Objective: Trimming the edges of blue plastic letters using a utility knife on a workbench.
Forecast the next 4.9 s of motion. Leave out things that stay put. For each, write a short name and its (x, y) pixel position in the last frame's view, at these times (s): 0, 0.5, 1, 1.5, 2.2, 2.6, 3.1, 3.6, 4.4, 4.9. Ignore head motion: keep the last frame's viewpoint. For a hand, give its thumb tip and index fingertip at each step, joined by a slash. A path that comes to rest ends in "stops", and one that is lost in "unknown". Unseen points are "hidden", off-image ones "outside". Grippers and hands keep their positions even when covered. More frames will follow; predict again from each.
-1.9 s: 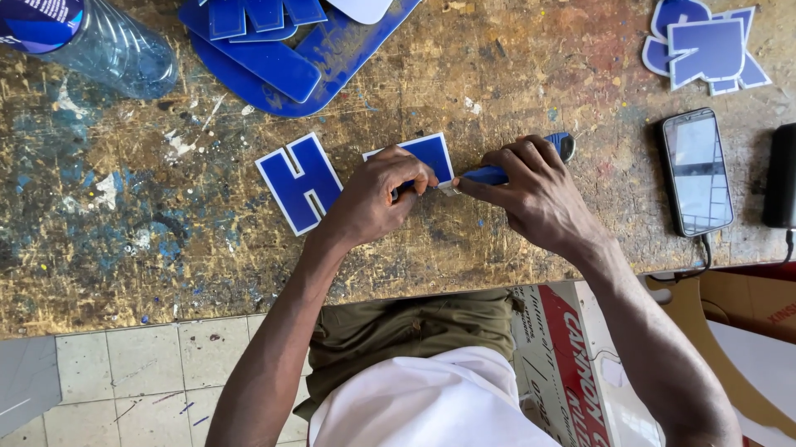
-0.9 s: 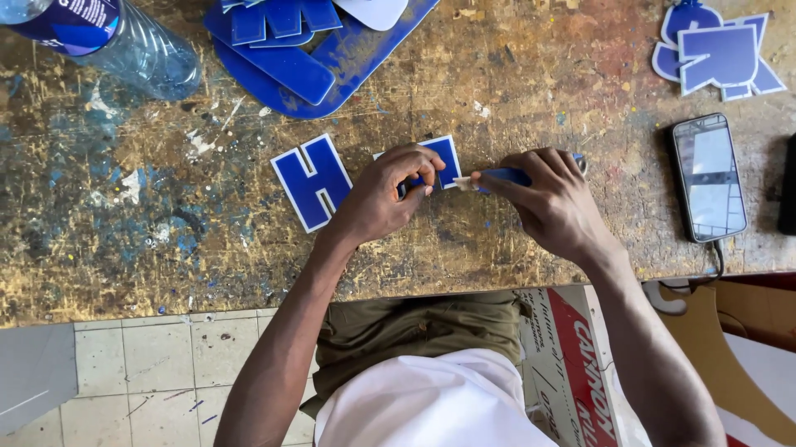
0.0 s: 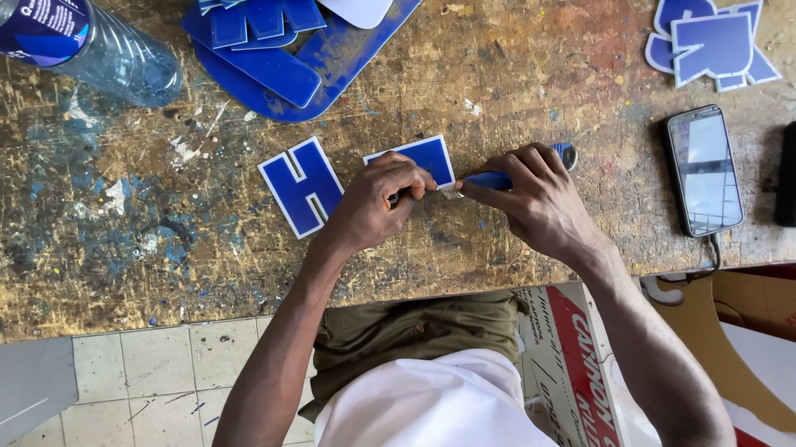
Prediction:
blue utility knife: (510, 175) (510, 174) (507, 177) (511, 176) (509, 175) (504, 179) (497, 185) (503, 184) (553, 160) (554, 161)
left hand: (418, 194)/(419, 199) (418, 195)/(417, 203) (418, 194)/(418, 203) (416, 192)/(418, 202) (419, 195)/(415, 208) (421, 194)/(420, 202) (426, 194)/(437, 191) (423, 184)/(434, 187) (486, 105)/(496, 106) (477, 106)/(484, 109)
right hand: (501, 193)/(466, 188) (496, 191)/(464, 190) (495, 195)/(459, 184) (499, 194)/(466, 186) (496, 195)/(462, 187) (488, 193)/(457, 183) (481, 199)/(452, 186) (491, 196)/(461, 182) (541, 163)/(548, 136) (540, 163)/(549, 138)

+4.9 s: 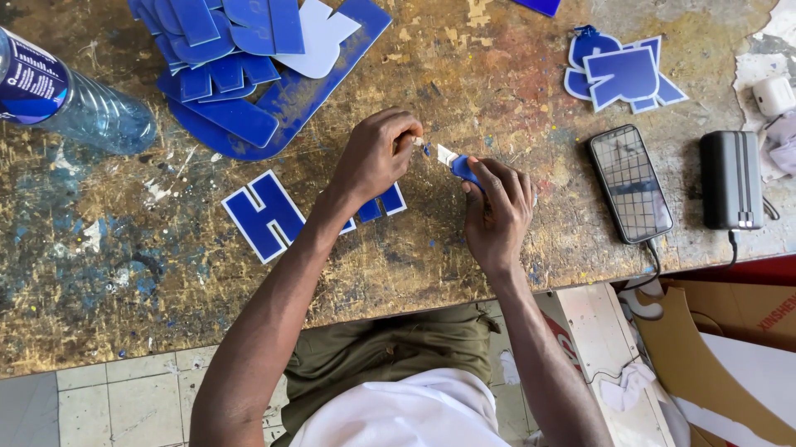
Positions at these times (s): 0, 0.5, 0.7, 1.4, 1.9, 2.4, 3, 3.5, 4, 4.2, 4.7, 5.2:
blue utility knife: (478, 179) (451, 217) (451, 221) (446, 221) (441, 231) (438, 232) (434, 224) (433, 220) stops
left hand: (413, 136)/(418, 137) (369, 213)/(378, 211) (369, 214)/(382, 209) (366, 212)/(380, 210) (370, 213)/(382, 211) (369, 214)/(382, 214) (369, 213)/(381, 204) (379, 202)/(377, 204) (368, 196)/(367, 203) (363, 197)/(363, 205) stops
right hand: (467, 181)/(470, 159) (437, 232)/(409, 217) (436, 236)/(407, 221) (432, 235)/(405, 220) (424, 240)/(397, 221) (419, 239)/(399, 220) (419, 231)/(392, 211) (429, 224)/(405, 199) (421, 224)/(408, 200) (420, 224)/(406, 198) (416, 225)/(403, 195) (405, 221)/(395, 190)

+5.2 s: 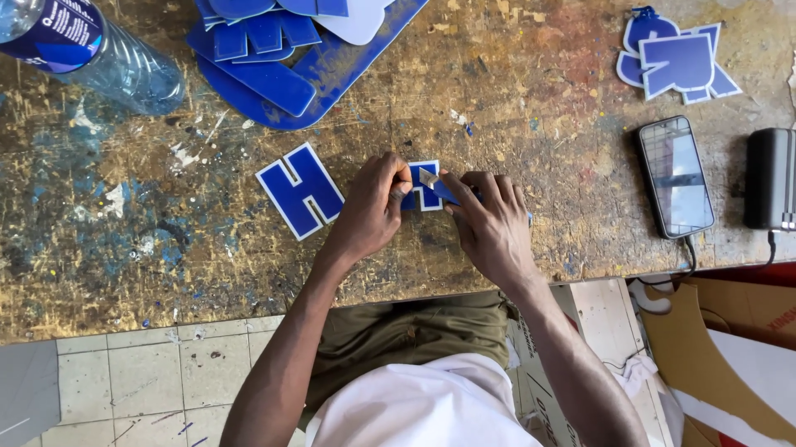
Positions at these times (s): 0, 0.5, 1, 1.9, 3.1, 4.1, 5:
left hand: (406, 182)/(406, 190) (407, 190)/(410, 193) (405, 197)/(415, 203) (396, 197)/(414, 195) (390, 149)/(421, 127) (393, 203)/(403, 200) (394, 201)/(402, 183)
right hand: (447, 205)/(441, 172) (447, 205)/(441, 177) (451, 204)/(444, 172) (449, 206)/(441, 175) (463, 219)/(427, 210) (451, 218)/(419, 200) (458, 227)/(430, 205)

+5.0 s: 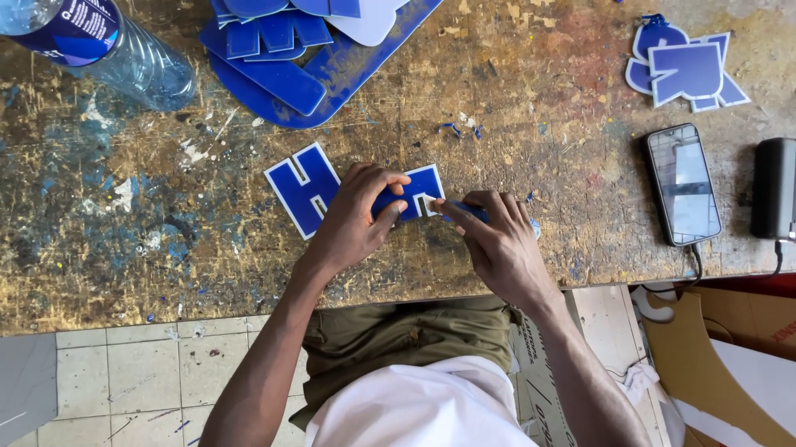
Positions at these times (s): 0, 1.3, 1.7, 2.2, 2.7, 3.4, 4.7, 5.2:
blue plastic letter E with white border: (403, 196) (408, 184) (408, 182) (408, 181) (435, 187) (554, 184) (409, 194) (425, 193)
blue utility knife: (485, 216) (516, 209) (525, 221) (525, 221) (525, 221) (525, 221) (533, 233) (613, 305)
left hand: (403, 203)/(410, 185) (410, 188)/(415, 179) (410, 193)/(406, 188) (432, 221)/(416, 188) (440, 207)/(442, 184) (563, 199)/(558, 169) (414, 215)/(416, 180) (420, 206)/(416, 160)
right hand: (466, 230)/(438, 208) (501, 218)/(479, 188) (440, 204)/(426, 182) (438, 204)/(435, 187) (459, 224)/(464, 189) (639, 163)/(707, 127) (494, 231)/(517, 189) (464, 200)/(458, 173)

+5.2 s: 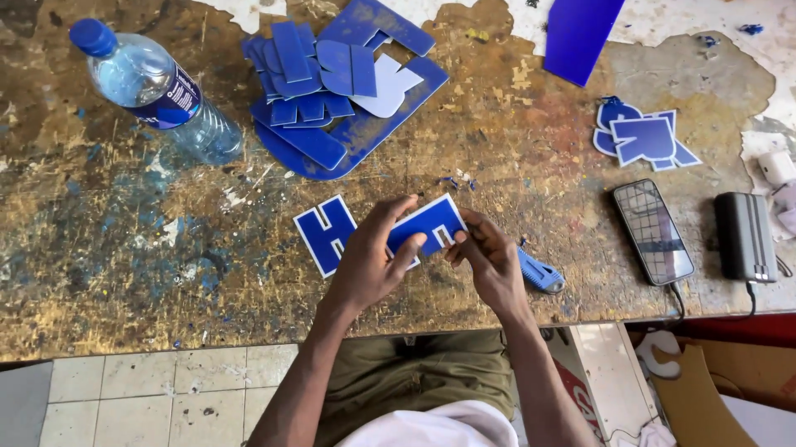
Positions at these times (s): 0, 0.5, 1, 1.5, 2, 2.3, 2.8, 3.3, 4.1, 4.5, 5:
blue plastic letter E with white border: (427, 228) (402, 215) (431, 237) (422, 236) (421, 230) (430, 233) (433, 233) (425, 234) stops
blue utility knife: (527, 264) (527, 264) (527, 264) (527, 264) (537, 228) (541, 236) (516, 243) (481, 230) (479, 216) stops
left hand: (421, 237)/(419, 199) (388, 218)/(387, 193) (418, 250)/(412, 232) (415, 253)/(412, 234) (419, 249)/(392, 189) (411, 237)/(429, 191) (416, 267)/(439, 249) (404, 259)/(423, 253) (404, 267)/(423, 262) stops
right hand: (460, 236)/(454, 214) (480, 237)/(468, 221) (433, 233)/(446, 216) (488, 211)/(480, 201) (496, 258)/(513, 212) (509, 268)/(491, 248) (486, 273)/(461, 263) (478, 266)/(442, 261) (483, 261)/(455, 266) (478, 261)/(454, 267) (472, 260)/(450, 264)

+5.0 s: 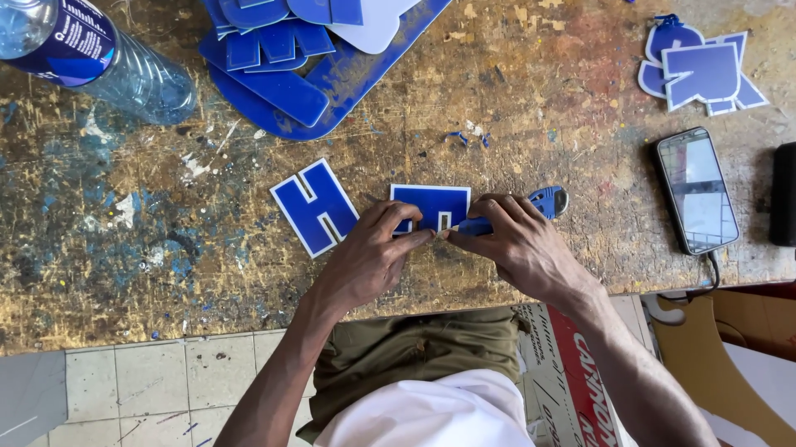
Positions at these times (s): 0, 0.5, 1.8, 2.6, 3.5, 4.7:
blue utility knife: (504, 216) (501, 221) (519, 229) (516, 228) (515, 241) (500, 247)
left hand: (401, 249)/(428, 239) (400, 247)/(429, 238) (402, 245)/(426, 241) (406, 242)/(424, 248) (405, 237)/(421, 246) (429, 250)/(417, 202)
right hand: (482, 237)/(456, 241) (482, 239)/(450, 238) (505, 245)/(472, 239) (495, 247)/(466, 235) (502, 241)/(475, 232) (524, 214)/(499, 184)

